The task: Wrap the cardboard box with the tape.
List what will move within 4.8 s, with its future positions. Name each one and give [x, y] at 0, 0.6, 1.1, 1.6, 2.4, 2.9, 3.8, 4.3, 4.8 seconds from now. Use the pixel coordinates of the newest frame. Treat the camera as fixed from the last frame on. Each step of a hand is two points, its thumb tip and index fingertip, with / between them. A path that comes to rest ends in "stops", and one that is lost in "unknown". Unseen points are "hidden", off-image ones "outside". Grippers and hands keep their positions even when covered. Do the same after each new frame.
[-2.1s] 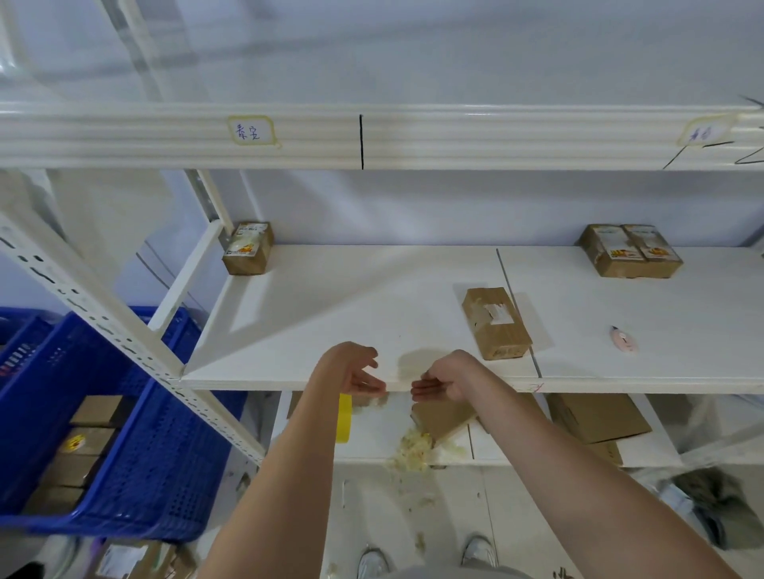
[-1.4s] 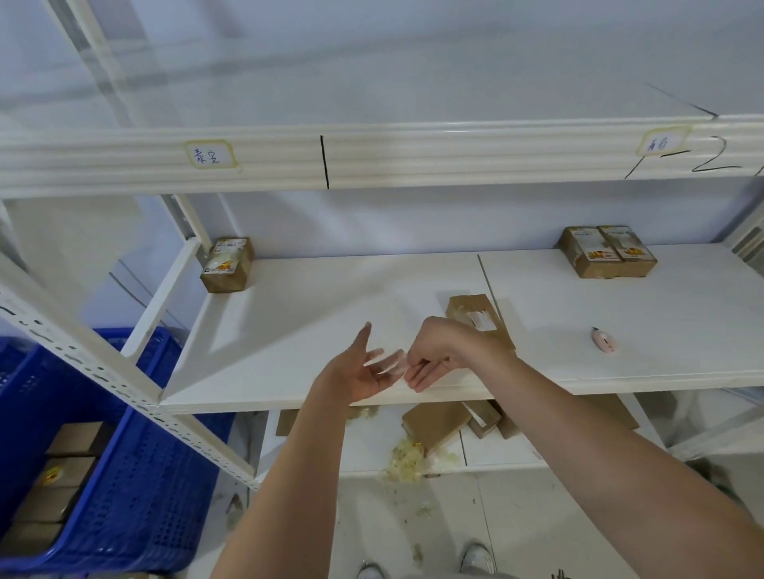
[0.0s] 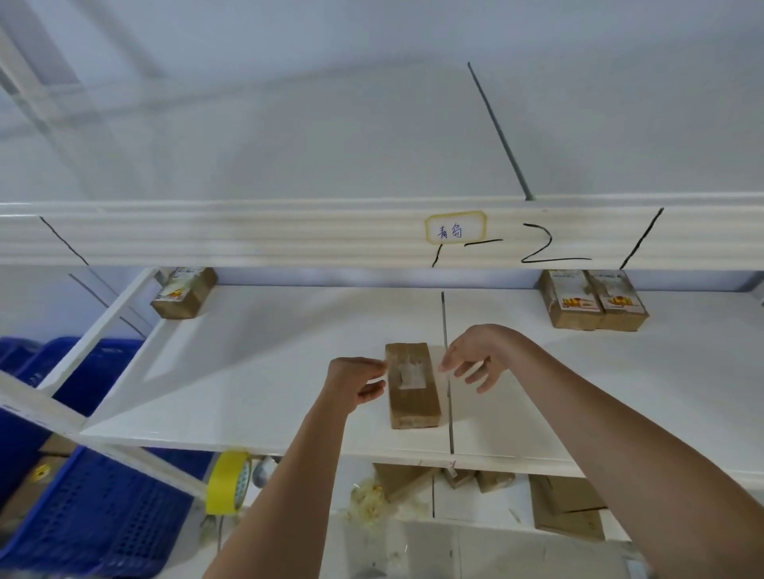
strip of clear tape: [413, 369] [413, 365] [412, 339] [410, 363] [408, 352] [405, 348] [408, 374] [411, 378] [411, 380]
left hand: [391, 369]/[386, 369] [390, 365]/[384, 368] [396, 324]/[393, 328] [389, 338]/[397, 344] [385, 337]/[386, 344] [381, 332]/[379, 336] [376, 363]/[372, 375] [381, 374]/[376, 379] [384, 382]/[378, 386]
right hand: [440, 375]/[445, 368] [438, 361]/[442, 357] [425, 331]/[422, 321] [414, 368]/[426, 377] [421, 363]/[430, 348] [421, 335]/[420, 337] [437, 368]/[443, 373] [440, 373]/[445, 375] [440, 381]/[442, 381]

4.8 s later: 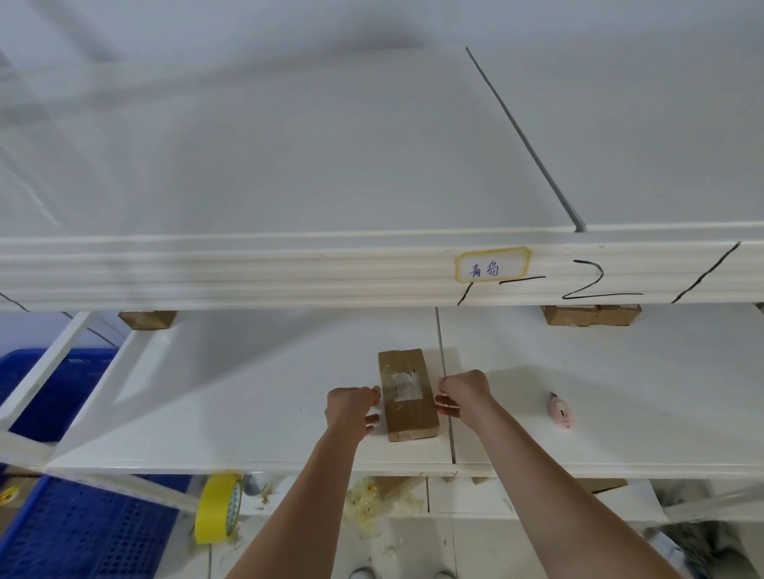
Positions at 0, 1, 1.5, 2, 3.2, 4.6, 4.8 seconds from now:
left hand: [381, 392]/[374, 398] [376, 385]/[380, 389] [383, 383]/[376, 386] [397, 381]/[383, 384] [404, 374]/[381, 378] [408, 416]/[386, 396] [410, 414]/[388, 401]
right hand: [439, 388]/[441, 389] [437, 380]/[434, 380] [428, 380]/[432, 372] [429, 381]/[434, 376] [415, 376]/[435, 380] [419, 414]/[431, 397] [425, 412]/[434, 397]

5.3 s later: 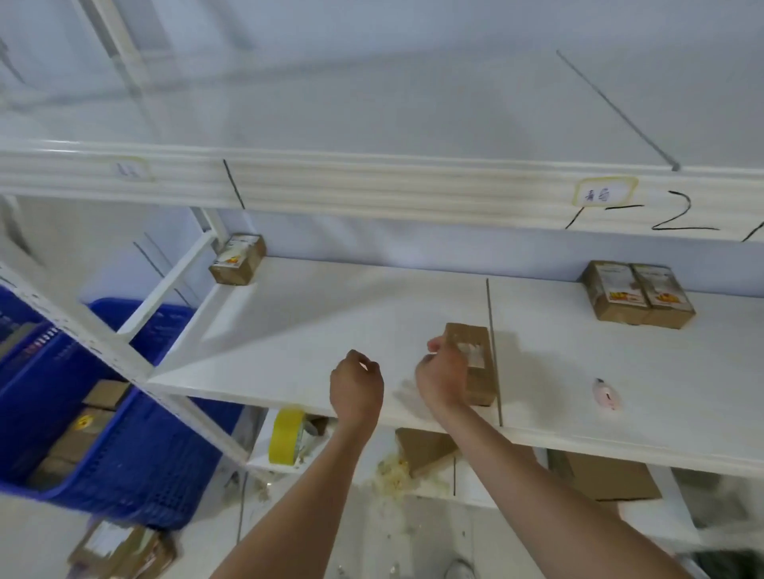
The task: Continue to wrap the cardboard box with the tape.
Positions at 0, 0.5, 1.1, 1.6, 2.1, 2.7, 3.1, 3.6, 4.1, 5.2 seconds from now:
yellow tape roll: [288, 436] [281, 439] [278, 446] [273, 440] [310, 410] [409, 370] [433, 350] [419, 354] [423, 350] [405, 362]
left hand: [365, 365]/[369, 366] [287, 411]/[280, 421] [278, 414]/[280, 416] [278, 399]/[274, 413] [332, 369]/[331, 377] [435, 343]/[426, 345] [434, 333]/[421, 343] [441, 334]/[417, 337] [443, 330]/[418, 334] [437, 348]/[412, 346]
right hand: [434, 358]/[428, 345] [291, 427]/[301, 431] [283, 400]/[296, 415] [284, 409]/[291, 403] [347, 370]/[344, 374] [457, 341]/[457, 342] [475, 331]/[476, 335] [481, 329]/[488, 335] [499, 344]/[502, 350] [497, 360]/[502, 367]

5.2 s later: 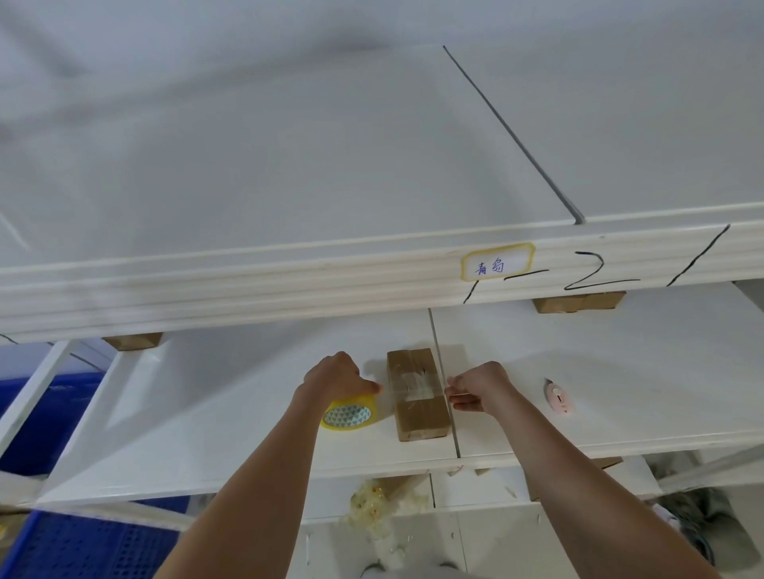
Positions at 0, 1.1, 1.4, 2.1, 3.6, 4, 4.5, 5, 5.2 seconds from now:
brown cardboard box with white labels: [418, 394] [421, 396] [414, 400] [409, 397] [397, 385] [407, 381] [403, 369] [398, 369] [395, 373]
yellow tape roll: [349, 409] [365, 412] [357, 413] [348, 408] [350, 398] [359, 389] [342, 397] [341, 395] [334, 396]
left hand: [382, 384]/[355, 386] [394, 388]/[367, 376] [386, 390]/[357, 380] [361, 389]/[338, 396] [383, 376]/[356, 381] [365, 363]/[347, 377] [375, 370]/[342, 380] [377, 365]/[353, 374] [373, 373]/[350, 377]
right hand: [447, 383]/[453, 389] [435, 366]/[444, 375] [384, 392]/[413, 381] [377, 386]/[419, 378] [374, 384]/[385, 379] [393, 373]/[400, 376] [401, 362]/[398, 364] [392, 350]/[385, 354] [384, 369]/[383, 366]

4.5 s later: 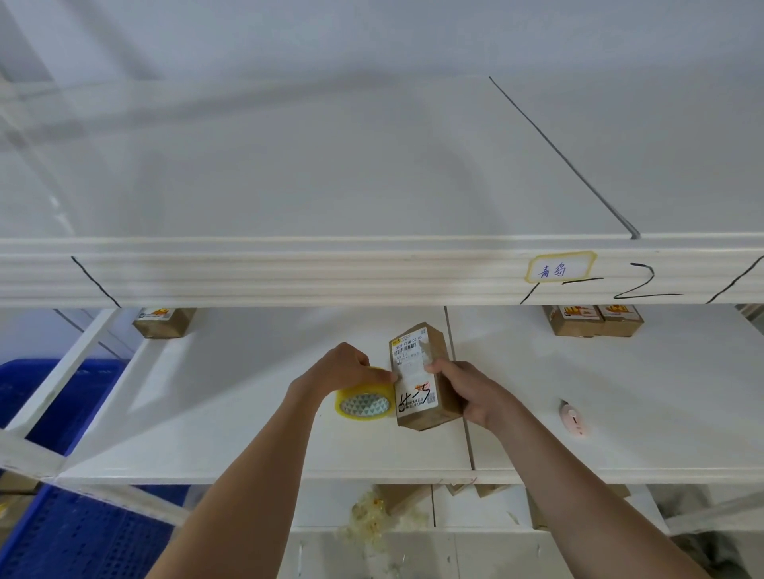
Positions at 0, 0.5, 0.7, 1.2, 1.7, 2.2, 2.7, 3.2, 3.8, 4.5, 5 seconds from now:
left hand: [398, 374]/[364, 382] [401, 370]/[376, 377] [395, 378]/[372, 380] [392, 378]/[372, 381] [378, 375]/[363, 384] [385, 374]/[359, 380] [399, 363]/[382, 371] [404, 375]/[390, 377] [388, 390]/[358, 391] [398, 375]/[359, 378] [397, 383]/[370, 384]
right hand: [424, 369]/[419, 372] [418, 356]/[408, 361] [408, 374]/[405, 372] [394, 385]/[406, 378] [411, 377]/[420, 364] [420, 372]/[422, 356] [429, 346]/[413, 355] [403, 362]/[407, 368] [413, 387]/[421, 391] [416, 368]/[411, 368] [411, 368]/[404, 364]

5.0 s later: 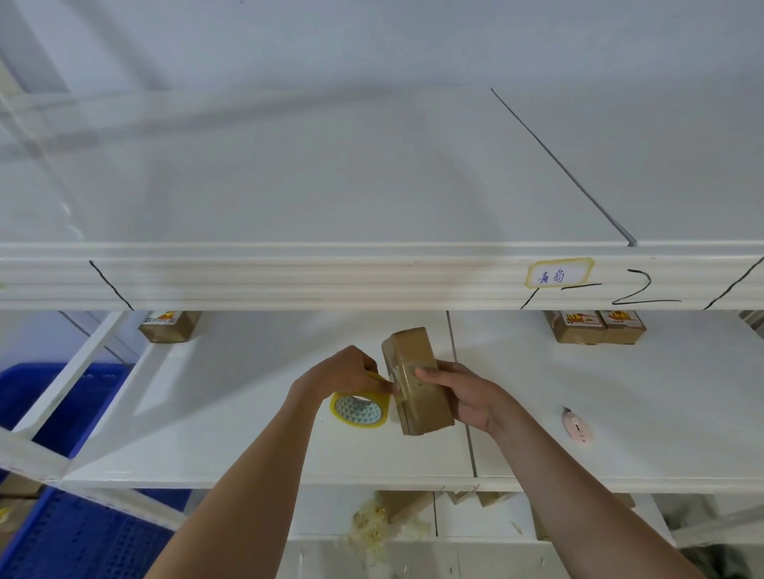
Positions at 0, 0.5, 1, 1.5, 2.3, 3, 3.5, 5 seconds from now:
brown cardboard box with white labels: [418, 381] [416, 379] [425, 375] [419, 370] [421, 370] [430, 372] [431, 373] [417, 382]
yellow tape roll: [359, 405] [358, 396] [366, 389] [354, 396] [363, 391] [376, 389] [369, 396] [368, 389]
left hand: [400, 388]/[373, 389] [396, 377]/[370, 377] [383, 374]/[355, 384] [382, 375]/[348, 383] [398, 371]/[379, 378] [389, 372]/[362, 383] [386, 372]/[360, 387] [399, 364]/[376, 375]
right hand: [414, 373]/[406, 370] [394, 380]/[406, 367] [415, 376]/[419, 369] [419, 368]/[415, 361] [402, 360]/[411, 353] [405, 379]/[438, 346] [414, 376]/[429, 355] [389, 381]/[393, 370]

